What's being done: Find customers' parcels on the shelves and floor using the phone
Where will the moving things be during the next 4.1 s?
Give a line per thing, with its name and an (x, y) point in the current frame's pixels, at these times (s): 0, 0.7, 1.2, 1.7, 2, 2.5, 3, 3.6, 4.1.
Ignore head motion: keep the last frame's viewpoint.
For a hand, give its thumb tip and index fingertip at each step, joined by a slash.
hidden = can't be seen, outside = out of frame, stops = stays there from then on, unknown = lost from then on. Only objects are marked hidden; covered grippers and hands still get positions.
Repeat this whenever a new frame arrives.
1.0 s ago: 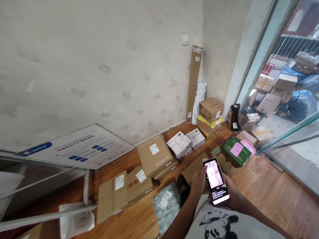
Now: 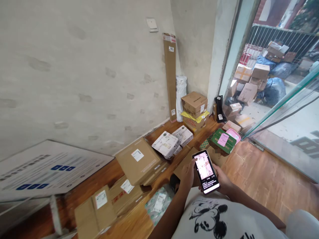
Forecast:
smartphone: (205, 172) (209, 170) (209, 170) (211, 168) (209, 173) (202, 176) (203, 176) (205, 173) (213, 178)
left hand: (196, 157)/(197, 169) (200, 156)/(200, 168) (199, 157)/(201, 163) (205, 158)/(204, 166) (201, 161)/(202, 168) (192, 163)/(203, 175) (194, 163)/(203, 167) (195, 161)/(208, 162) (205, 166)/(218, 166)
right hand: (209, 163)/(198, 170) (213, 161)/(202, 170) (214, 162)/(204, 170) (215, 160)/(204, 168) (212, 165)/(204, 170) (206, 166)/(195, 175) (205, 165)/(199, 174) (210, 170)/(207, 174) (219, 173)/(213, 178)

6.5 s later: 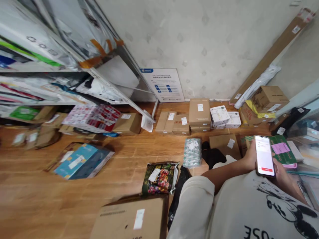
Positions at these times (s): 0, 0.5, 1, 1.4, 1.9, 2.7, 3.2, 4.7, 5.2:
smartphone: (264, 156) (267, 151) (277, 152) (281, 153) (285, 155) (290, 158) (292, 157) (241, 137) (218, 116)
left hand: (253, 139)/(270, 146) (260, 133)/(277, 144) (273, 134)/(276, 140) (281, 133)/(279, 138) (283, 140)/(283, 141) (306, 145)/(291, 148) (293, 158)/(297, 157) (235, 146)/(235, 134) (216, 118)/(213, 117)
right hand: (265, 157)/(263, 157) (270, 166)/(266, 152) (290, 160)/(273, 154) (298, 161)/(278, 153) (306, 167)/(284, 154) (302, 169)/(281, 158) (307, 171)/(286, 157) (247, 130)/(241, 132) (222, 112)/(218, 115)

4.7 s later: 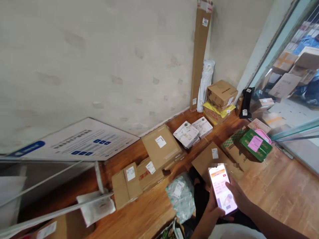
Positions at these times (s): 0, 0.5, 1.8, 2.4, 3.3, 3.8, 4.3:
smartphone: (222, 189) (184, 161) (186, 150) (191, 154) (198, 152) (230, 166) hidden
left hand: (223, 216)/(214, 179) (181, 171)/(180, 160) (183, 159)/(184, 148) (187, 160)/(190, 150) (193, 167)/(196, 149) (224, 182)/(221, 154) unknown
right hand: (224, 181)/(219, 178) (185, 157)/(183, 157) (187, 147)/(186, 146) (191, 159)/(192, 150) (203, 143)/(199, 147) (242, 164)/(232, 157) (242, 157)/(238, 153)

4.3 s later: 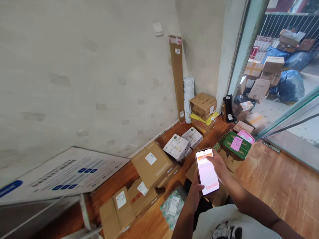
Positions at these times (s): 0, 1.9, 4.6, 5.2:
smartphone: hidden (181, 165) hidden (235, 185)
right hand: (205, 157)/(205, 155) (182, 163)/(181, 160) (262, 223)/(246, 192) (268, 227)/(249, 194)

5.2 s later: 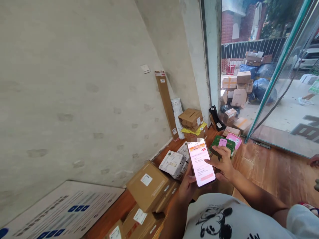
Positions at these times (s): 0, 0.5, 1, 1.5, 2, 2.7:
right hand: (216, 177)/(204, 161) (216, 177)/(204, 159) (218, 180)/(205, 162) (217, 185)/(203, 169) (215, 187)/(201, 171) (211, 165)/(205, 147)

